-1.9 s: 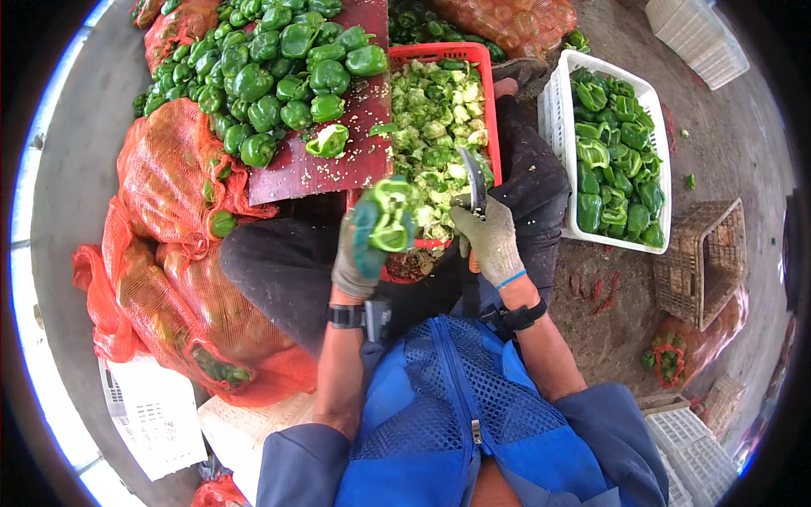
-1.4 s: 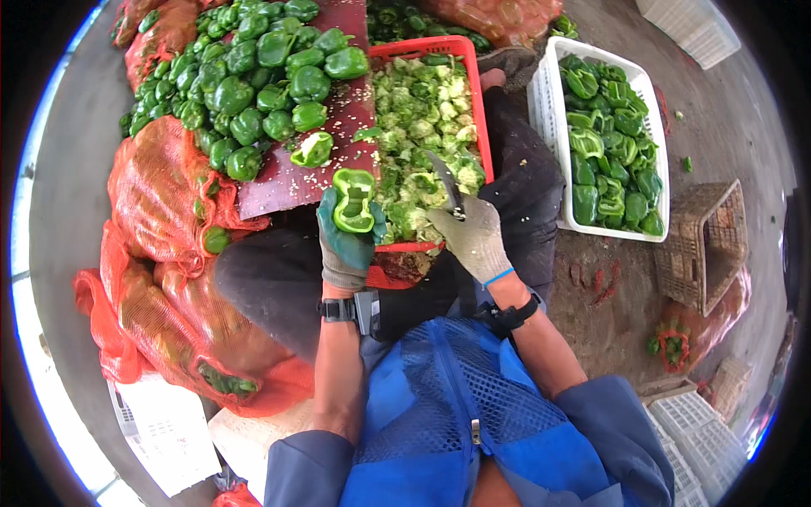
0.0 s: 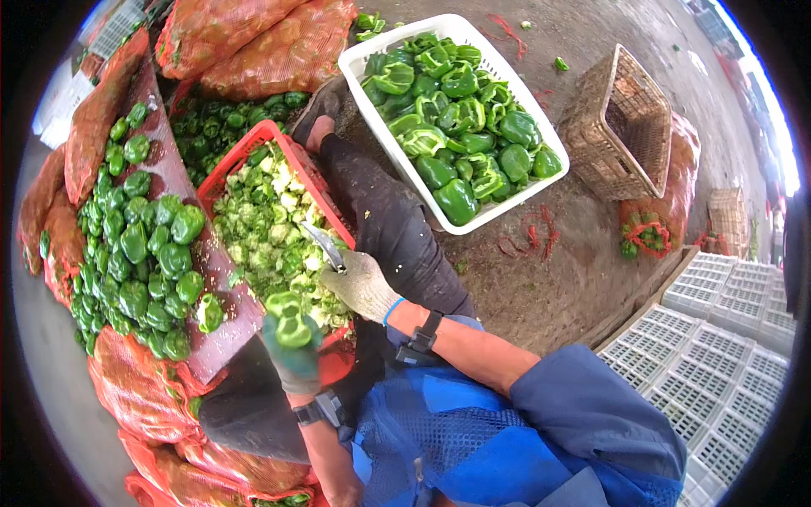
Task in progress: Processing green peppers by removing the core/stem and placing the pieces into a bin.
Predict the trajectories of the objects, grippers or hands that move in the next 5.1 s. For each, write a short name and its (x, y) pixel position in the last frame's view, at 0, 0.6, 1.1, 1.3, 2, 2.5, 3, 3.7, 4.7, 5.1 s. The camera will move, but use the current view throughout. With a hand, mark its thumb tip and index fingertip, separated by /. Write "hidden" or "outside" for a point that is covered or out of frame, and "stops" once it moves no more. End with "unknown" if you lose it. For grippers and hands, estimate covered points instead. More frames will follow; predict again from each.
curved knife with wooden handle: (329, 252) (327, 253) (324, 254) (317, 237) (318, 268) hidden hidden hidden (329, 284) (330, 274)
green pepper half: (290, 319) (384, 176) hidden hidden hidden hidden hidden hidden hidden hidden
green pepper half: (209, 312) (209, 312) (209, 312) (209, 312) (219, 300) (241, 286) (263, 307) (296, 313) (302, 325) (319, 327)
left hand: (264, 317)/(289, 303) (390, 189)/(384, 169) (415, 206)/(401, 177) (348, 260)/(332, 230) (221, 309)/(199, 300) (259, 305)/(233, 291) (263, 330)/(253, 308) (293, 319)/(293, 303) (279, 334)/(294, 308) (325, 320)/(315, 308)
right hand: (327, 273)/(334, 274) (323, 277)/(323, 278) (340, 282)/(329, 278) (339, 272)/(326, 267) (318, 294)/(321, 288) (241, 303)/(259, 285) (276, 320)/(274, 289) (312, 324)/(313, 300) (318, 303)/(325, 286) (316, 319)/(319, 306)

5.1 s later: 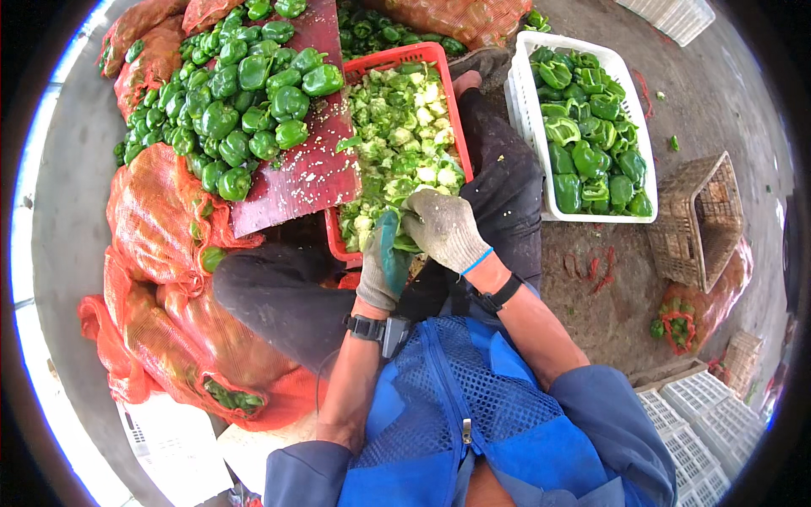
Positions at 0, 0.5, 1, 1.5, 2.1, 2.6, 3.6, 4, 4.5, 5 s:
curved knife with wooden handle: (442, 187) (445, 180) (428, 198) hidden hidden hidden (413, 226) (484, 171) (635, 106) (476, 150)
green pepper half: (400, 231) (398, 223) (393, 223) (398, 232) (400, 226) (411, 234) (424, 216) (480, 186) (595, 120) hidden
left hand: (407, 229)/(404, 213) (371, 213)/(400, 205) (376, 215)/(399, 209) (399, 237)/(402, 218) (398, 223)/(397, 208) (406, 229)/(405, 209) (424, 231)/(413, 195) (454, 219)/(447, 182) (373, 196)/(374, 176) (308, 151)/(294, 123)
right hand: (405, 221)/(412, 211) (429, 195)/(440, 196) (412, 210)/(422, 207) (404, 257)/(407, 251) (403, 235)/(411, 228) (413, 236)/(420, 235) (407, 239)/(414, 219) (472, 196)/(487, 174) (609, 100)/(600, 105) (472, 174)/(465, 157)

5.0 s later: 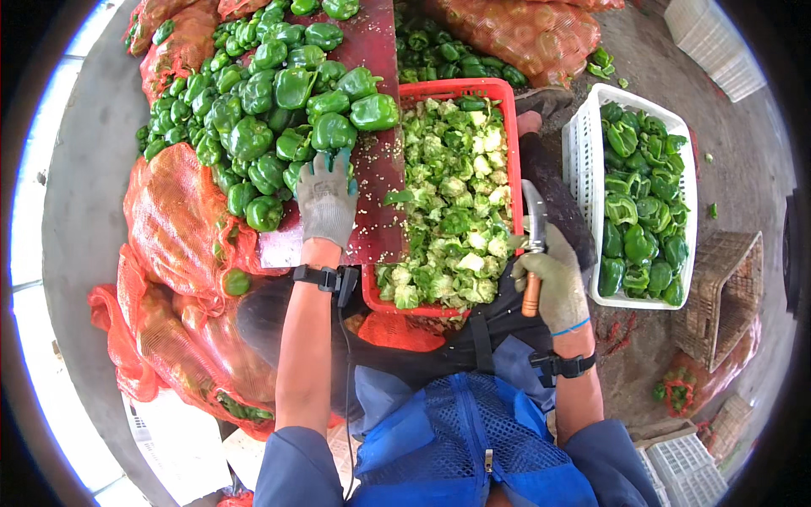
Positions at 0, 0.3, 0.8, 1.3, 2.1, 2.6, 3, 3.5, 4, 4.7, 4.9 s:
curved knife with wooden handle: (536, 231) (492, 246) (445, 274) hidden hidden (360, 209) (349, 215) (366, 223) (401, 229) (422, 251) (423, 244)
green bell pepper: (332, 170) (354, 187) (415, 249) (409, 261) (357, 254) (346, 264) (353, 266) (348, 270) (392, 276) (371, 288) (388, 283)
left hand: (350, 187)/(338, 152) (374, 195)/(350, 169) (386, 244)/(414, 230) (396, 261)/(397, 240) (356, 263)/(361, 253) (341, 268)/(358, 254) (346, 274)/(353, 248) (332, 276)/(337, 244) (406, 291)/(389, 263) (351, 297)/(353, 262) (380, 296)/(382, 264)
right hand: (528, 258)/(523, 233) (480, 275)/(476, 262) (444, 288)/(450, 243) (434, 294)/(440, 250) (388, 277)/(384, 255) (369, 235)/(378, 241) (349, 240)/(371, 223) (359, 249)/(384, 241) (417, 249)/(399, 252) (409, 277)/(421, 273) (417, 278)/(429, 274)

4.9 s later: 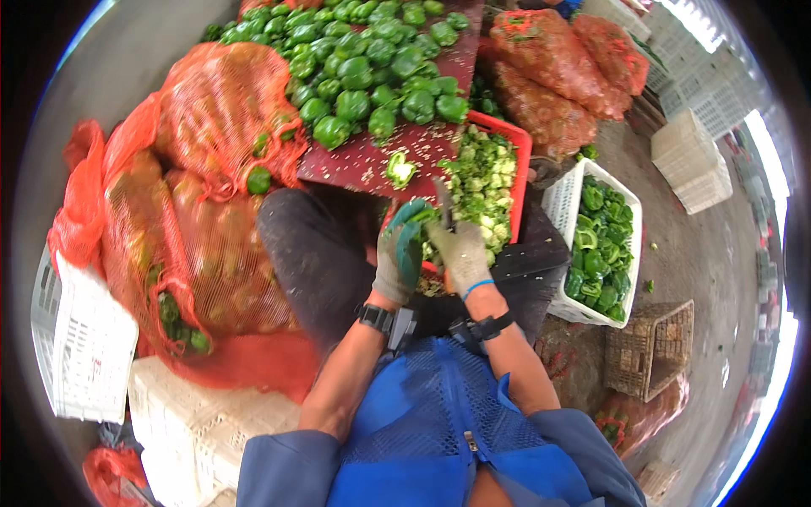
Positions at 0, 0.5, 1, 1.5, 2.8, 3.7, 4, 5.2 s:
curved knife with wooden handle: (445, 209) (429, 224) (430, 225) (450, 228) hidden (459, 236) (470, 210) (457, 239)
green bell pepper: (422, 218) (420, 237) (432, 235) (417, 232) (580, 169) hidden hidden hidden
small green pepper half: (400, 170) (400, 170) (400, 170) (400, 170) (400, 170) (392, 163) (442, 201) (455, 244)
left hand: (414, 224)/(420, 204) (425, 248)/(430, 236) (437, 240)/(443, 233) (410, 229)/(412, 213) (567, 181)/(564, 156) (393, 173)/(376, 157) (436, 212)/(425, 186) (453, 242)/(451, 239)
right hand: (430, 235)/(438, 237) (412, 270)/(415, 259) (418, 244)/(418, 255) (431, 242)/(429, 256) (437, 256)/(429, 266) (443, 251)/(439, 257) (454, 224)/(454, 224) (455, 258)/(461, 238)

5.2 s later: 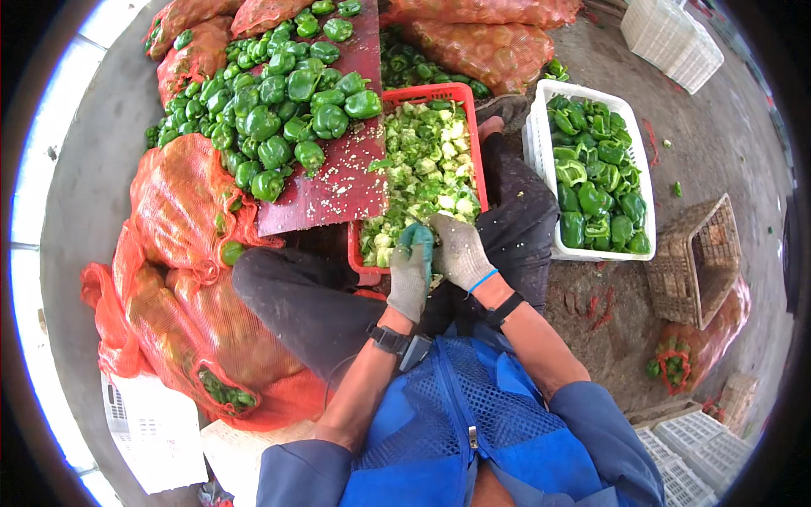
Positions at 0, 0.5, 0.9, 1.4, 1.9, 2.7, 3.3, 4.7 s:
curved knife with wooden handle: (428, 228) (456, 206) (462, 187) (422, 234) (414, 252) (421, 242) (440, 235) (572, 148)
small green pepper half: (423, 236) (415, 248) (400, 238) (399, 240) (404, 256) (403, 249) (342, 183) (538, 150)
left hand: (423, 233)/(426, 228) (404, 231)/(426, 220) (382, 230)/(407, 218) (423, 253)/(406, 223) (398, 245)/(411, 230) (399, 237)/(409, 220) (359, 194)/(343, 173) (411, 221)/(411, 198)
right hand: (433, 248)/(432, 225) (434, 219)/(430, 225) (445, 212)/(464, 201) (419, 255)/(425, 257) (415, 267)/(420, 263) (411, 263)/(424, 271) (430, 257)/(430, 257) (556, 162)/(568, 160)

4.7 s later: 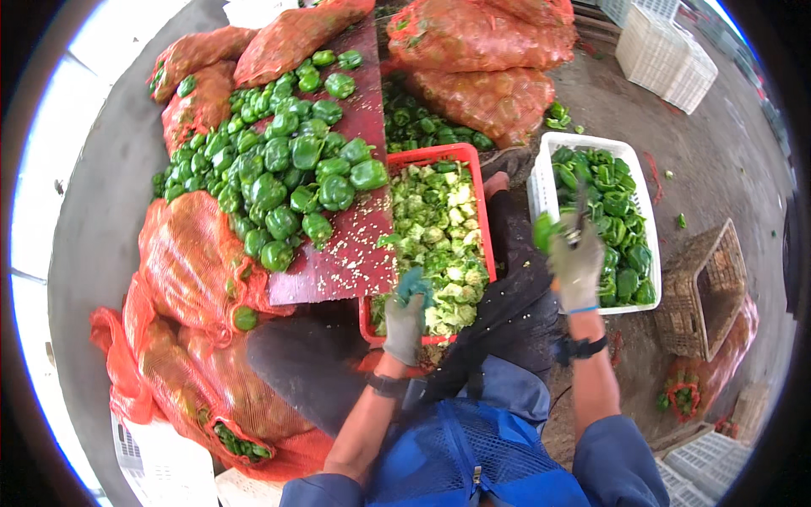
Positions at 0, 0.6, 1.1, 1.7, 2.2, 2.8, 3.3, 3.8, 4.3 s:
curved knife with wooden handle: (579, 213) (539, 250) (432, 271) (378, 277) (371, 279) (363, 281) (375, 247) (387, 273) (400, 301)
green bell pepper: (317, 228) (318, 228) (357, 268) (356, 271) (354, 281) (343, 298) (344, 301) (365, 309) (388, 314)
left hand: (421, 294)/(420, 270) (319, 228)/(313, 223) (363, 281)/(342, 264) (365, 287)/(345, 272) (364, 294)/(345, 280) (343, 306)/(346, 293) (327, 310)/(337, 293) (368, 317)/(367, 300) (392, 310)/(396, 301)
right hand: (564, 229)/(575, 226) (535, 266)/(532, 253) (430, 294)/(436, 294) (384, 296)/(389, 286) (385, 306)/(388, 298) (372, 304)/(378, 307) (370, 273)/(384, 273) (387, 313)/(390, 304) (410, 314)/(412, 300)

